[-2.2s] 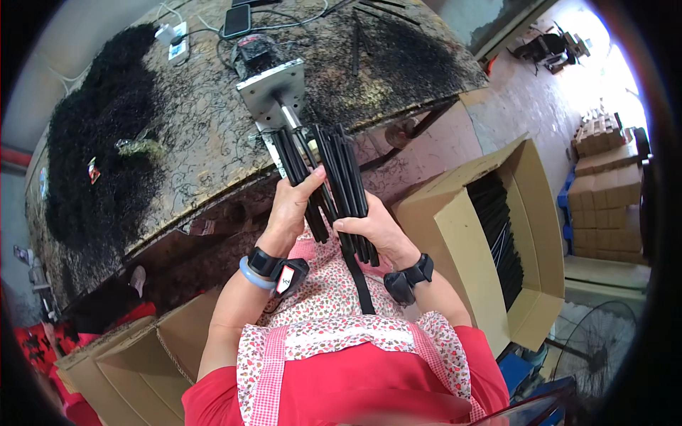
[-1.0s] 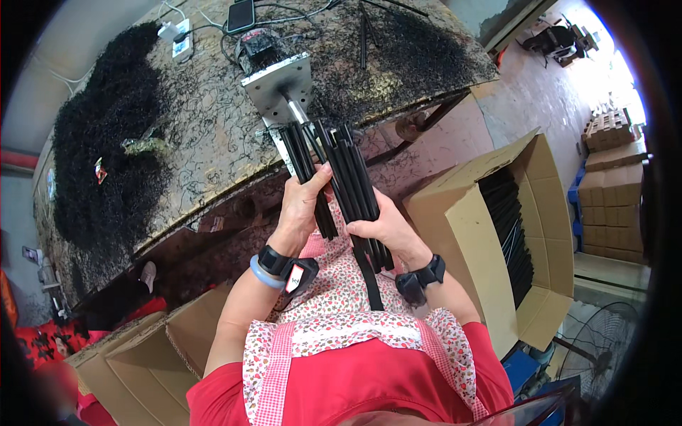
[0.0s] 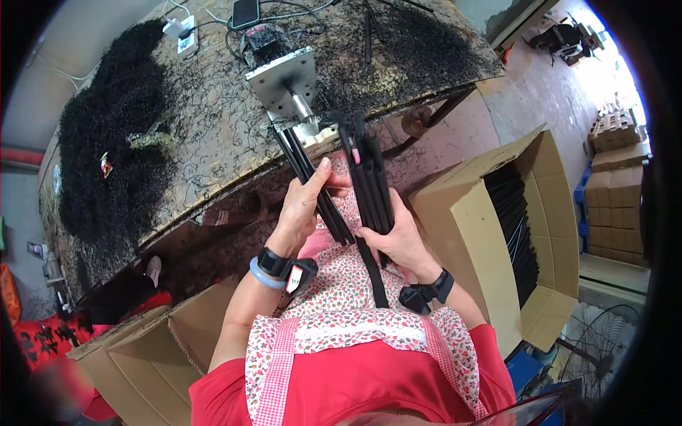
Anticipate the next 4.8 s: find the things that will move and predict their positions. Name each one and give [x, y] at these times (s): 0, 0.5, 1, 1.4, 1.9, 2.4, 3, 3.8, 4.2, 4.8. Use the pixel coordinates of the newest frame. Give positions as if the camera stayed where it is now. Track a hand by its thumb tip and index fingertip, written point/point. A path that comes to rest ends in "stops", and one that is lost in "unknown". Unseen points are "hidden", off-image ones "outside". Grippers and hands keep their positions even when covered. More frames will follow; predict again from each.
bundle of black plastic tubes: [370, 190] [398, 189] [413, 203] [415, 195] [367, 192] [382, 200] [344, 197] [371, 231] [317, 252] [397, 296]
bundle of black plastic tubes: [313, 185] [348, 171] [352, 181] [355, 190] [328, 169] [328, 195] hidden hidden hidden hidden
left hand: [333, 161]/[340, 171] [368, 158]/[374, 164] [389, 171]/[394, 168] [378, 169]/[383, 176] [339, 157]/[361, 167] [339, 165]/[354, 174] [305, 160]/[325, 174] [342, 207]/[348, 203] [322, 242]/[315, 200] [404, 310]/[420, 265]
right hand: [354, 230]/[360, 186] [382, 225]/[383, 181] [422, 250]/[412, 202] [408, 238]/[395, 188] [365, 246]/[371, 197] [369, 248]/[364, 195] [343, 249]/[346, 207] [353, 269]/[355, 227] [347, 294]/[352, 261] [423, 221]/[416, 195]

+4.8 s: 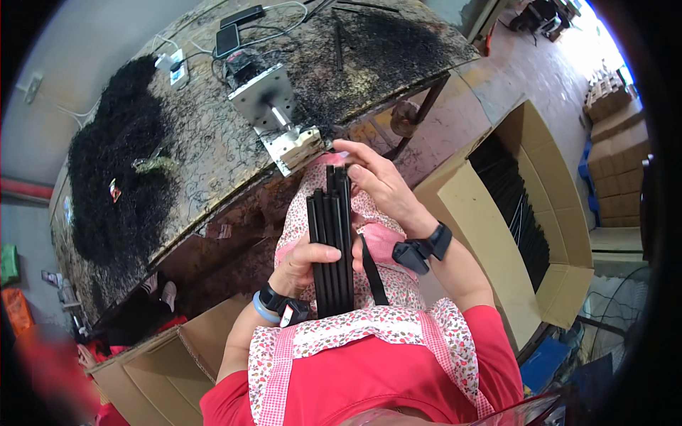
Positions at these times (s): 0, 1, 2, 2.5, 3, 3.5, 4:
bundle of black plastic tubes: [331, 243] [385, 205] hidden hidden hidden hidden hidden
bundle of black plastic tubes: hidden hidden hidden hidden hidden [181, 373] [100, 376]
left hand: [335, 252]/[357, 215] [395, 201]/[392, 175] [242, 262]/[247, 245] [151, 398]/[154, 398] [198, 377]/[204, 377] [185, 373]/[184, 371] [109, 378]/[102, 371]
right hand: [347, 171]/[339, 151] [414, 196]/[398, 169] [513, 246]/[508, 234] [311, 224]/[294, 213] [262, 257]/[253, 239] [209, 289]/[207, 262] [159, 336]/[150, 314]

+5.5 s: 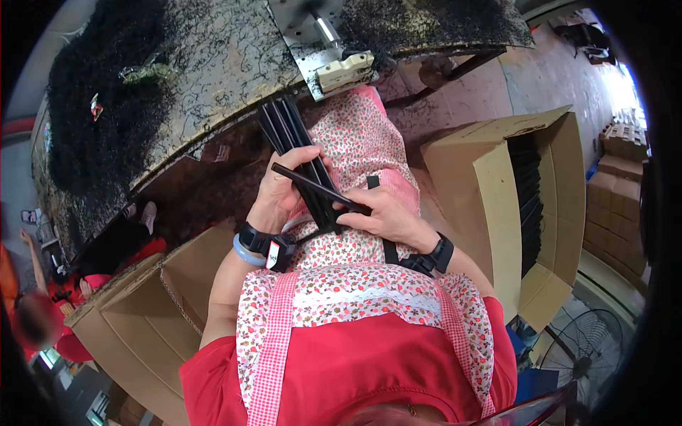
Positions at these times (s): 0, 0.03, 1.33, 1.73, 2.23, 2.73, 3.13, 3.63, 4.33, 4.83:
bundle of black plastic tubes: [302, 165] [304, 164] [350, 141] [376, 188] [370, 154] [384, 146] [395, 150] [392, 164] [412, 142] [402, 181]
bundle of black plastic tubes: [322, 190] [324, 186] [391, 133] [414, 106] [421, 114] [432, 99] [456, 112] [437, 97] [475, 121] [452, 106]
left hand: [314, 148]/[313, 137] [315, 148]/[314, 137] [379, 131]/[371, 110] [386, 181]/[390, 163] [406, 147]/[402, 129] [412, 125]/[408, 116] [430, 137]/[421, 120] [424, 164]/[416, 151] [442, 134]/[434, 126] [423, 169]/[421, 163]
right hand: [351, 221]/[344, 207] [353, 219]/[347, 206] [398, 172]/[391, 151] [408, 127]/[394, 116] [415, 125]/[397, 109] [427, 144]/[419, 123] [442, 152]/[435, 139] [427, 141]/[422, 121] [458, 164]/[451, 146] [442, 153]/[435, 131]

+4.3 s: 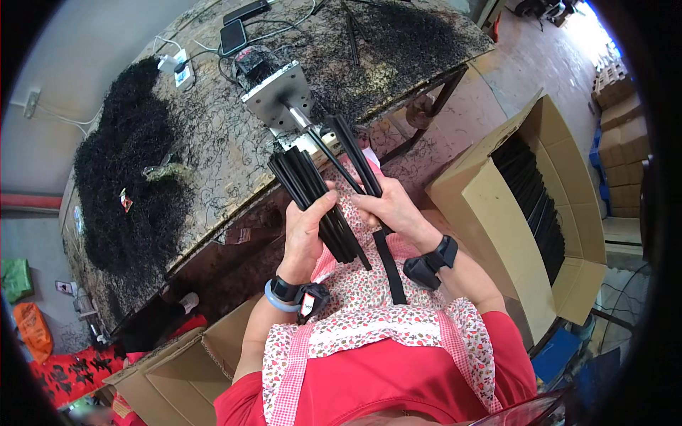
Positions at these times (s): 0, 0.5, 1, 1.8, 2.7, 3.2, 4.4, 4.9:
bundle of black plastic tubes: [315, 204] [325, 229] [309, 207] [308, 212] [301, 188] [299, 191] [292, 191] [286, 192]
bundle of black plastic tubes: [360, 170] [342, 168] [355, 166] [352, 203] [352, 180] [345, 183] [338, 184] [326, 185]
left hand: [331, 193]/[332, 187] [334, 217]/[338, 213] [321, 195]/[323, 193] [321, 194]/[325, 190] [316, 167]/[320, 165] [309, 173]/[315, 172] [304, 169]/[312, 174] [297, 169]/[307, 174]
right hand: [353, 206]/[349, 195] [342, 203]/[339, 189] [344, 202]/[344, 194] [339, 237]/[334, 216] [346, 217]/[339, 195] [337, 221]/[333, 204] [334, 228]/[329, 201] [325, 226]/[324, 207]

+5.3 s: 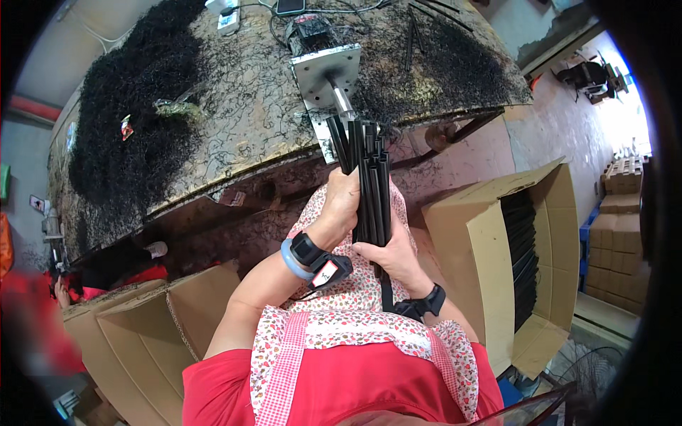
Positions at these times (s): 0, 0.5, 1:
bundle of black plastic tubes: [343, 160] [341, 175] [353, 191]
bundle of black plastic tubes: [373, 194] [387, 189] [405, 200]
left hand: [367, 155]/[377, 166] [364, 156]/[370, 166] [375, 173]/[383, 180]
right hand: [361, 240]/[371, 209] [378, 229]/[374, 204] [388, 242]/[387, 218]

